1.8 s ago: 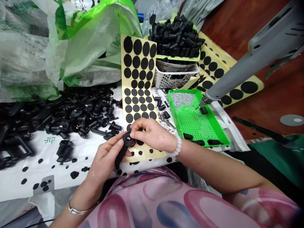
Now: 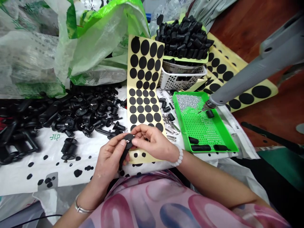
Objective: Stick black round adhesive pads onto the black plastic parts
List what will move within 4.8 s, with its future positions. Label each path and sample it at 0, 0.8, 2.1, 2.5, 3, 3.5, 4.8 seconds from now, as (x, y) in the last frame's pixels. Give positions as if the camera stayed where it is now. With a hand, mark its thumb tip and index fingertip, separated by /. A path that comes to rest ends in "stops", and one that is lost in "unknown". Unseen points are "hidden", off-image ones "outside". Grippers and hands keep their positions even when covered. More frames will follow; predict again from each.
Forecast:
black plastic part with round head: (127, 144) (114, 124) hidden hidden hidden hidden hidden
black round adhesive pad: hidden (134, 141) (134, 141) (134, 141) (132, 142) (133, 150) (125, 131)
left hand: (127, 139)/(129, 135) (109, 129)/(115, 113) unknown
right hand: (132, 139)/(131, 136) (152, 139)/(150, 138) (157, 136)/(155, 136) (135, 139)/(135, 138) (135, 136)/(137, 139) (142, 149)/(140, 153) (137, 129)/(140, 136)

